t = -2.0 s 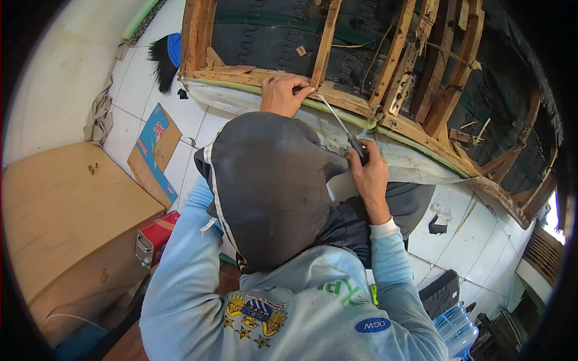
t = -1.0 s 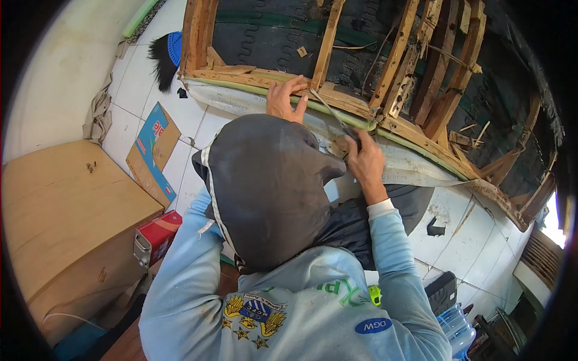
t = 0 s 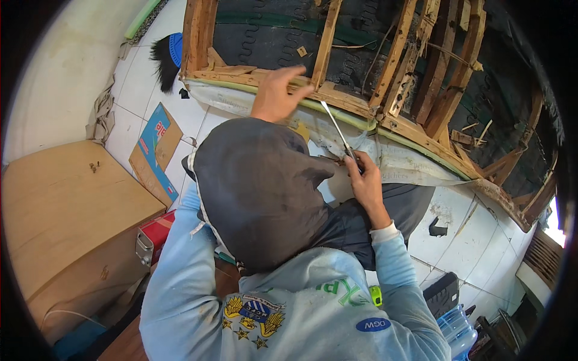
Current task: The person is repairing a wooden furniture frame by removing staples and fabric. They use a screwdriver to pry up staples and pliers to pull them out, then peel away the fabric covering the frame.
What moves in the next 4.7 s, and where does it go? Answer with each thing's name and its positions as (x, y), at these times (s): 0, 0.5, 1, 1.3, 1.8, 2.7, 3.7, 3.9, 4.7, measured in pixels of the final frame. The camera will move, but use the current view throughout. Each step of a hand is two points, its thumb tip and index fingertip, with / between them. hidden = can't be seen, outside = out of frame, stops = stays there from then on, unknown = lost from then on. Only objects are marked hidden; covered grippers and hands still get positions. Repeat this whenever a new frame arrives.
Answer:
black-handled flathead screwdriver: (343, 139) (337, 134) (329, 134) (328, 133) (328, 127) (324, 123) (329, 133) (329, 136) (333, 137)
left hand: (306, 83)/(300, 70) (311, 102)/(307, 81) (320, 105)/(309, 81) (318, 104)/(308, 81) (318, 104)/(307, 81) (317, 102)/(309, 80) (312, 125)/(312, 96) (310, 116)/(307, 101) (303, 91)/(315, 100)
right hand: (345, 158)/(348, 154) (342, 152)/(348, 146) (321, 155)/(329, 149) (324, 147)/(332, 148) (325, 139)/(333, 146) (319, 132)/(327, 139) (326, 151)/(337, 145) (326, 155)/(339, 149) (334, 156)/(344, 151)

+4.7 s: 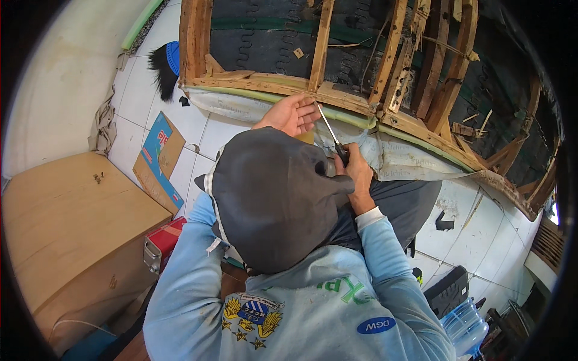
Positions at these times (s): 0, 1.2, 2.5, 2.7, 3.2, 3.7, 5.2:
black-handled flathead screwdriver: (334, 137) (330, 129) (334, 124) (335, 123) (325, 124) (323, 124) (336, 134)
left hand: (302, 93)/(314, 102) (307, 105)/(318, 109) (318, 108)/(325, 112) (317, 105)/(324, 110) (314, 102)/(321, 109) (241, 76)/(260, 76) (300, 104)/(306, 93)
right hand: (337, 156)/(347, 150) (337, 140)/(329, 146) (341, 139)/(348, 131) (341, 135)/(348, 126) (338, 129)/(325, 144) (329, 145)/(333, 137) (339, 152)/(339, 150)

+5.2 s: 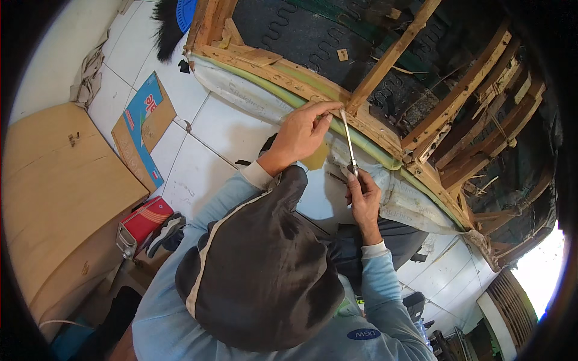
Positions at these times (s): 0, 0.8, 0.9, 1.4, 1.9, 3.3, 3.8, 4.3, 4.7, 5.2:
black-handled flathead screwdriver: (351, 154) (364, 147) (369, 146) (340, 152) (348, 141) (346, 139) (331, 143) (337, 144) (343, 142) (346, 143)
left hand: (329, 117)/(338, 105) (332, 120)/(338, 99) (332, 119)/(337, 97) (337, 119)/(338, 126) (290, 87)/(299, 92) (330, 125)/(322, 107) (330, 105)/(342, 121) (333, 100)/(345, 115) (341, 101)/(345, 118) (268, 32)/(294, 44)
right hand: (350, 176)/(349, 171) (372, 168)/(380, 162) (376, 166)/(385, 160) (357, 164)/(337, 175) (357, 167)/(363, 154) (355, 156)/(352, 157) (341, 162)/(324, 162) (337, 163)/(333, 163) (355, 160)/(332, 163) (347, 169)/(341, 163)

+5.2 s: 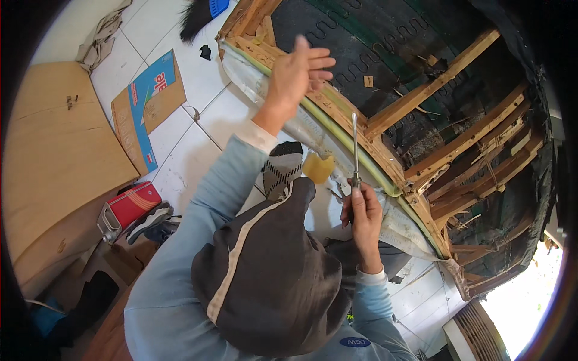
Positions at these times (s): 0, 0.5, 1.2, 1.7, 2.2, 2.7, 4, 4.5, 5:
black-handled flathead screwdriver: (356, 165) (343, 149) (336, 147) (335, 146) (351, 156) (351, 149) (354, 150) (355, 148) (349, 152)
left hand: (313, 43)/(331, 61) (332, 123)/(332, 130) (332, 115)/(331, 127) (336, 110)/(333, 124) (307, 78)/(312, 86) (328, 127)/(322, 113) (346, 118)/(344, 128) (345, 119)/(344, 129) (343, 120)/(340, 133)
right hand: (354, 189)/(347, 182) (347, 178)/(354, 158) (338, 170)/(341, 160) (344, 157)/(326, 167) (352, 185)/(361, 172) (359, 179)/(366, 162) (363, 173)/(364, 166) (364, 171)/(370, 154) (355, 171)/(352, 164)

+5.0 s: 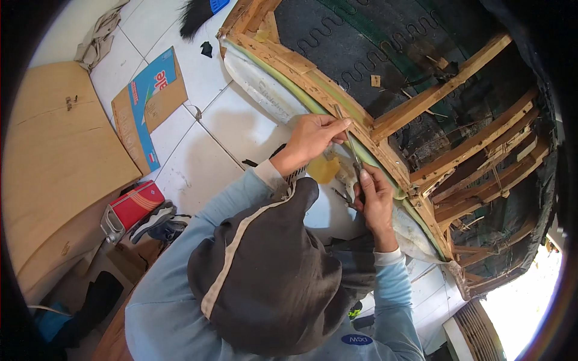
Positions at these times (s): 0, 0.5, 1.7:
left hand: (347, 121)/(344, 134) (348, 116)/(344, 129) (308, 49)/(323, 63)
right hand: (360, 173)/(356, 166) (356, 174)/(368, 161) (356, 189)/(360, 174)

